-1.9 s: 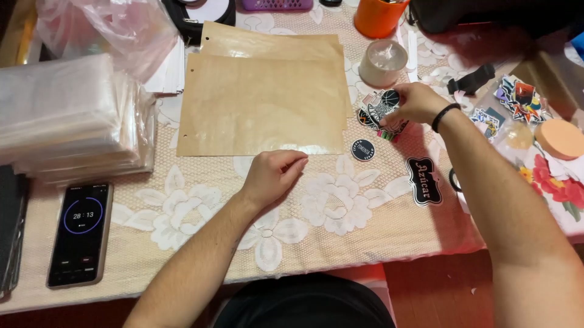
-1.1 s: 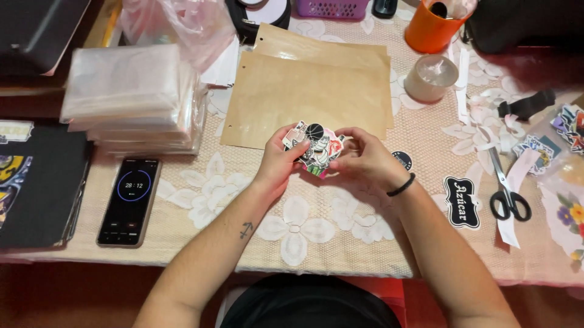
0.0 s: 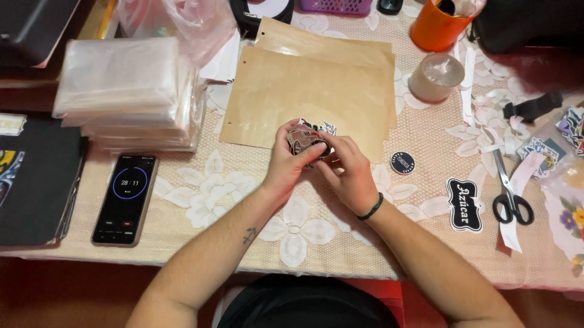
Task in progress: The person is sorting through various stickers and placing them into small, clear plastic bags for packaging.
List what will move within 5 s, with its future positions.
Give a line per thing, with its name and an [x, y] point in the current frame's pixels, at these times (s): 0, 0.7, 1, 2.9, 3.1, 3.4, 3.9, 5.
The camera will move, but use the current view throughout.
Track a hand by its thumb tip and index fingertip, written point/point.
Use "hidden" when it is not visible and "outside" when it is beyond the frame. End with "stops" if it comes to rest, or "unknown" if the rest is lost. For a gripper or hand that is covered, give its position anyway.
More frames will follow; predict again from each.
sticker stack with basketball on top: [308, 141] [311, 146] [310, 145] [297, 137] [277, 121] [283, 123] [297, 149] [302, 150]
crinkled clear bag of white-backed stickers: [558, 176] [558, 176] [558, 176] hidden [447, 111] [381, 163] stops
left hand: [323, 147]/[298, 120] [310, 146]/[302, 125] [308, 150]/[301, 127] [297, 138]/[291, 121] [280, 121]/[272, 106] [284, 130]/[276, 105] [300, 149]/[299, 127] [309, 145]/[300, 114]
right hand: [317, 159]/[322, 131] [322, 152]/[335, 120] [321, 151]/[343, 114] unknown

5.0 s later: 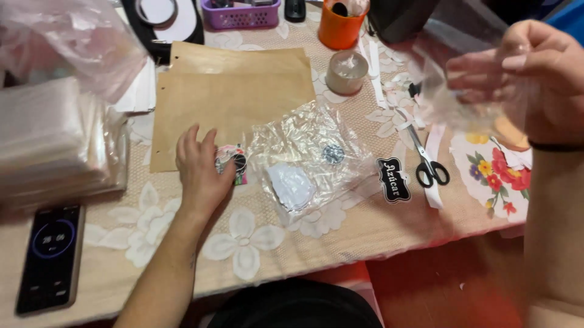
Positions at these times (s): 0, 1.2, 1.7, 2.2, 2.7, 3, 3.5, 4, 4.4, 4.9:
sticker stack with basketball on top: [231, 165] [208, 179] stops
smooth clear plastic bag: [470, 77] [184, 191] [188, 167] [224, 159] [221, 173] [232, 206] [193, 200] [158, 198] [163, 193] [164, 206]
left hand: [234, 159]/[218, 131] [113, 216]/[123, 196] [110, 130]/[113, 129] [252, 234]/[247, 217] [236, 229]/[238, 216] [206, 224]/[207, 221] [203, 230]/[203, 238] [228, 223]/[210, 218] [197, 210]/[181, 197] [184, 202]/[190, 200]
right hand: [498, 66]/[512, 62] [267, 172]/[221, 181] [255, 204]/[256, 207] [266, 186]/[248, 191] [245, 207]/[233, 205] [262, 197]/[272, 161] [236, 246]/[243, 210] [237, 227]/[244, 213] [230, 243]/[232, 233] [210, 222]/[214, 207]

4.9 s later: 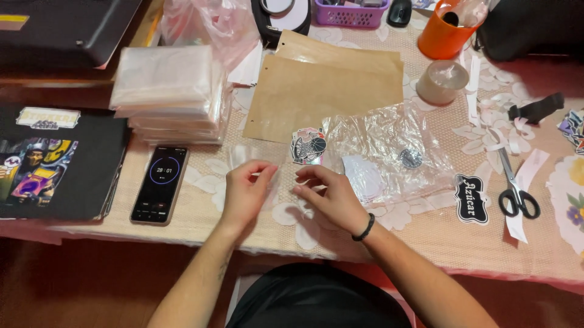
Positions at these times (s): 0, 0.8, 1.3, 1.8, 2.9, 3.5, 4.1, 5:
sticker stack with basketball on top: [308, 146] [308, 146] [308, 146] [308, 146] [303, 152] [321, 163] [317, 148] [312, 152]
smooth clear plastic bag: [256, 166] [286, 163] [278, 160] [283, 154] [280, 107] [286, 110] [289, 114] [299, 124]
left hand: [273, 166]/[277, 167] [273, 181]/[265, 177] [265, 184]/[274, 183] [282, 163]/[285, 162] [262, 128]/[269, 116] [276, 146]/[288, 125] [288, 160]/[307, 128] [296, 160]/[325, 122]
right hand: [292, 188]/[295, 177] [291, 181]/[299, 185] [282, 172]/[294, 182] [292, 190]/[296, 148] [304, 161]/[301, 132] [320, 179]/[315, 161] [308, 150]/[314, 155] [317, 161]/[311, 146]

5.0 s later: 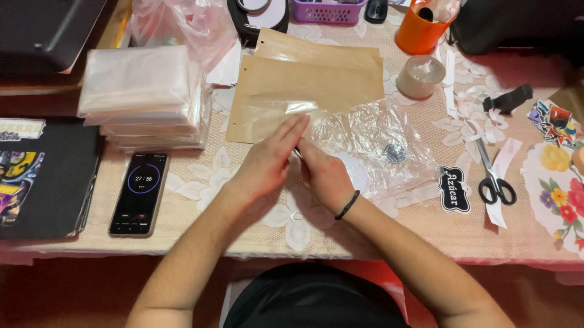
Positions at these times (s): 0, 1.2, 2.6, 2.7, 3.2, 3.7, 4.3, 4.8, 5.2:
sticker stack with basketball on top: [297, 151] [277, 129] [252, 131] [259, 130] stops
smooth clear plastic bag: [283, 123] [295, 152] [269, 134] [274, 130] [277, 132] [279, 131] [275, 129] [279, 139] [278, 131]
black Azúcar label sticker: [454, 189] [454, 189] [454, 189] [454, 189] [454, 189] [454, 189] [452, 192] [425, 141] [363, 154]
left hand: [281, 160]/[309, 120] [262, 107]/[240, 93] [258, 119]/[220, 101] [273, 121]/[233, 96] [318, 176]/[319, 155] [321, 171]/[313, 172] [324, 173]/[317, 169] [328, 180]/[322, 176] [307, 167]/[304, 161]
right hand: [303, 159]/[296, 145] [291, 123]/[291, 123] [308, 136]/[309, 121] [307, 141]/[312, 125] [419, 147]/[434, 136] [443, 202]/[445, 168] [452, 199]/[456, 176] [438, 160]/[462, 149] [378, 176]/[385, 166]

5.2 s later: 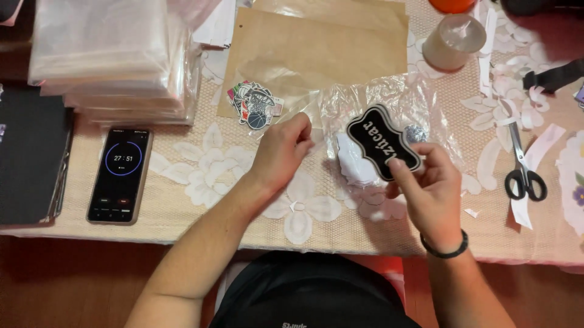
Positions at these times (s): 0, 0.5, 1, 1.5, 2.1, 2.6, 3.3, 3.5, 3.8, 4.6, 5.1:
crinkled clear bag of white-backed stickers: [388, 137] [388, 137] [388, 137] [388, 137] [388, 137] [388, 137] [388, 137] [388, 137] [388, 137] [379, 113] [387, 123]
black Azúcar label sticker: [383, 142] [357, 143] [342, 140] [360, 129] [317, 107] [287, 98] [260, 82] [264, 74] stops
left hand: [310, 146]/[308, 140] [323, 142]/[327, 130] [312, 148]/[336, 124] [313, 147]/[328, 110] [325, 154]/[344, 122] [315, 149]/[340, 122] [333, 150]/[346, 147] [315, 141]/[323, 145] [309, 142]/[320, 127] [304, 142]/[318, 111] [307, 143]/[322, 112]
right hand: [394, 163]/[403, 151] [366, 161]/[367, 153] [348, 147]/[342, 139] [374, 143]/[368, 137] [334, 126]/[323, 131] [305, 108]/[298, 107] [276, 99]/[274, 91] [290, 114]/[287, 91] [417, 133]/[433, 108] [433, 117]/[425, 105] [410, 151]/[411, 127]

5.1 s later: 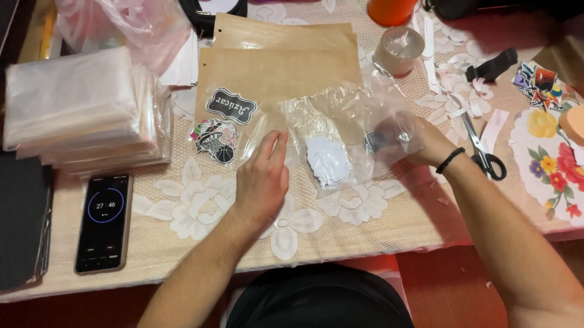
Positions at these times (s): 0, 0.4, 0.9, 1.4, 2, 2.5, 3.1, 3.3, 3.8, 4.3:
smooth clear plastic bag: [243, 132] [241, 132] [239, 134] [238, 134] [226, 133] [246, 129] [262, 122] [264, 120] [261, 118] [252, 125]
round black sticker: [376, 142] [418, 124] [294, 155] [252, 140] [207, 115] stops
colorful sticker stack with orange top: [539, 87] [539, 87] [539, 87] [539, 87] [539, 87] [539, 87] [546, 83] [541, 85] [547, 74] [476, 65]
left hand: [277, 164]/[285, 134] [282, 168]/[288, 134] [279, 166]/[282, 131] [278, 165]/[283, 131] [274, 165]/[281, 134] [279, 163]/[285, 130] [287, 152]/[285, 130] [288, 152]/[285, 129] [287, 150]/[285, 127] [284, 159]/[289, 128]
right hand: [377, 156]/[374, 133] [426, 129]/[429, 123] [299, 154]/[295, 144] [255, 143]/[247, 131] [218, 124]/[213, 101] [401, 161]/[382, 146] [542, 79]/[579, 88] [528, 88]/[568, 92] [534, 76]/[563, 67] [476, 85]/[471, 61]

